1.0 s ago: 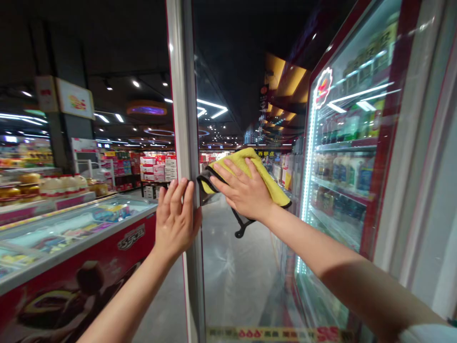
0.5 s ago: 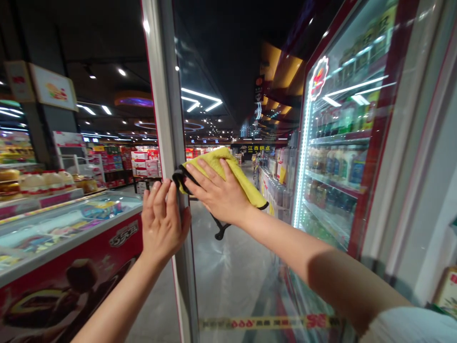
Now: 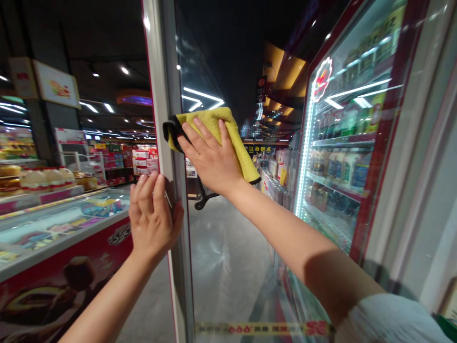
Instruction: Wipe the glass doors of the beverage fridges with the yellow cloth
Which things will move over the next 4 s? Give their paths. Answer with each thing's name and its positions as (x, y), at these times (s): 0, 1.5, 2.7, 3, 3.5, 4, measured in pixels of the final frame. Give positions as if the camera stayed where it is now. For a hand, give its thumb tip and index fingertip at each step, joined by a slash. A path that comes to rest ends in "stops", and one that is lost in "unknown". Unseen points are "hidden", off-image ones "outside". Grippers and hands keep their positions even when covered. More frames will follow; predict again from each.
yellow cloth with black trim: (213, 145) (306, 186) (373, 184) (345, 200) (385, 200) (398, 177)
glass fridge door: (278, 191) (285, 194) (278, 198) (272, 193) (282, 189) (267, 192)
left hand: (180, 203)/(161, 176) (217, 199)/(215, 174) (259, 210)/(267, 187) (271, 216)/(284, 196) (288, 213)/(296, 192) (283, 219)/(292, 197)
right hand: (187, 159)/(171, 140) (275, 182)/(279, 160) (341, 177)/(352, 155) (316, 197)/(320, 177) (357, 201)/(361, 182) (371, 174)/(376, 156)

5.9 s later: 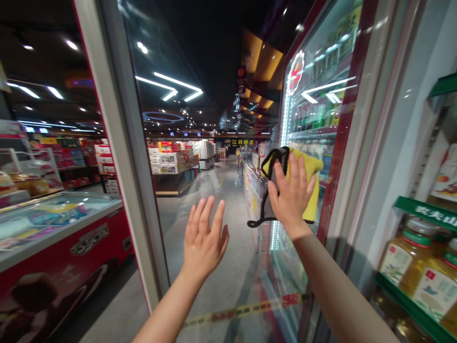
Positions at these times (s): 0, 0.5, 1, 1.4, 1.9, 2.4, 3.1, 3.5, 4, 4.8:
yellow cloth with black trim: (293, 183) (268, 199) (252, 205) (212, 213) (188, 198) (196, 225) (159, 163) (178, 236) (192, 199) (233, 242)
glass fridge door: (250, 191) (252, 191) (254, 193) (252, 194) (247, 190) (249, 191) (231, 203) (238, 199) (244, 196) (254, 194)
left hand: (224, 225)/(225, 203) (204, 232)/(202, 210) (183, 242)/(180, 221) (162, 245)/(146, 226) (160, 240)/(137, 222) (152, 259)/(150, 243) (135, 256)/(128, 232) (127, 275)/(118, 252) (136, 266)/(130, 241) (176, 250)/(174, 229)
right hand: (269, 182)/(273, 161) (244, 204)/(240, 187) (229, 213)/(216, 200) (191, 231)/(172, 222) (162, 214)/(145, 199) (174, 246)/(159, 241) (133, 180)/(105, 166) (161, 264)/(142, 264) (166, 212)/(150, 190) (212, 250)/(203, 236)

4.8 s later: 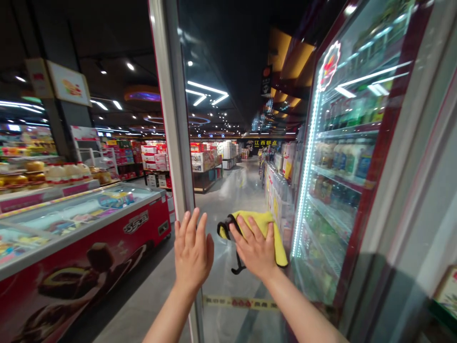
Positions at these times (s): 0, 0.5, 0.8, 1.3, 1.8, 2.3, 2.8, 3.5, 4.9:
yellow cloth with black trim: (256, 234) (282, 231) (316, 211) (342, 213) (346, 212) (359, 200) (403, 247) (394, 223) (320, 258)
glass fridge door: (278, 191) (273, 187) (274, 189) (271, 187) (273, 185) (276, 181) (273, 184) (273, 187) (268, 187)
left hand: (207, 233)/(207, 213) (230, 226)/(232, 207) (244, 223)/(246, 204) (264, 225)/(267, 206) (279, 228)/(285, 209) (294, 227)/(303, 207) (297, 235)/(306, 214) (295, 236)/(304, 216) (253, 252)/(260, 235)
right hand: (236, 239)/(229, 225) (261, 230)/(261, 215) (287, 213)/(292, 196) (315, 210)/(321, 194) (320, 214)/(321, 197) (336, 199)/(342, 179) (375, 241)/(367, 219) (367, 217)/(373, 196) (297, 255)/(290, 245)

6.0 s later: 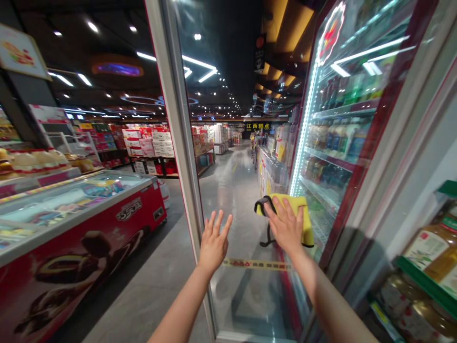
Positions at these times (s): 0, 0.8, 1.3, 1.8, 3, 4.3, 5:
yellow cloth with black trim: (287, 217) (246, 224) (243, 225) (234, 216) (228, 232) (259, 256) (275, 247)
glass fridge door: (271, 162) (275, 174) (273, 178) (271, 179) (262, 176) (269, 178) (268, 175)
left hand: (220, 236)/(231, 217) (193, 241)/(207, 223) (194, 254)/(207, 233) (197, 258)/(210, 235) (189, 268)/(193, 244) (210, 246)/(220, 232) (225, 247)/(232, 234)
right hand: (268, 216)/(261, 204) (237, 232)/(220, 221) (235, 235)/(216, 230) (225, 226)/(212, 222) (223, 239)/(207, 236) (245, 254)/(245, 240) (263, 251)/(261, 232)

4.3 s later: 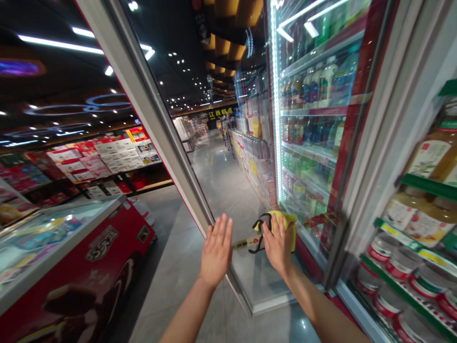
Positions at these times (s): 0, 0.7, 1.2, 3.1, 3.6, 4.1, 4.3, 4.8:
yellow cloth with black trim: (278, 229) (292, 213) (319, 209) (363, 183) (359, 186) (335, 228) (338, 213) (331, 215)
glass fridge door: (264, 143) (261, 141) (256, 139) (280, 128) (269, 150) (285, 209) (289, 206) (287, 206)
left hand: (223, 241)/(232, 221) (240, 236)/(245, 218) (246, 234)/(245, 216) unknown
right hand: (263, 233)/(258, 219) (281, 222)/(273, 204) (305, 214)/(311, 194) (354, 190)/(353, 171) (351, 189)/(349, 174) (331, 225)/(325, 214) (332, 212)/(336, 199) (321, 215)/(325, 203)

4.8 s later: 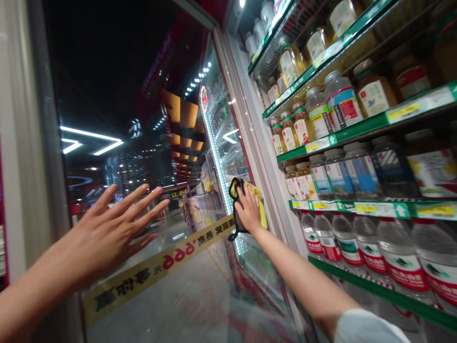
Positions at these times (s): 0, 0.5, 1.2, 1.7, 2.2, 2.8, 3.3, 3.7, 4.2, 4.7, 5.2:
yellow cloth with black trim: (248, 203) (235, 222) (239, 228) (220, 234) (182, 247) (115, 265) (124, 255) (143, 292) (159, 275) (181, 253) (223, 233)
glass fridge door: (175, 162) (176, 169) (170, 174) (167, 179) (175, 180) (176, 180) (175, 186) (181, 185) (172, 180) (174, 178) (189, 175)
left hand: (158, 237)/(169, 205) (159, 235)/(168, 205) (147, 229)/(166, 211) (141, 233)/(159, 221) (75, 326)/(61, 292) outside (23, 319)/(23, 273) outside outside/(54, 341) outside/(88, 310) (161, 292)/(159, 262)
right hand: (240, 205)/(239, 191) (221, 227)/(216, 211) (221, 232)/(217, 218) (199, 240)/(191, 227) (161, 257)/(149, 240) (84, 292)/(45, 283) (94, 276)/(33, 278) (120, 317)/(74, 319) (138, 294)/(113, 283) (156, 275)/(145, 255) (202, 245)/(194, 228)

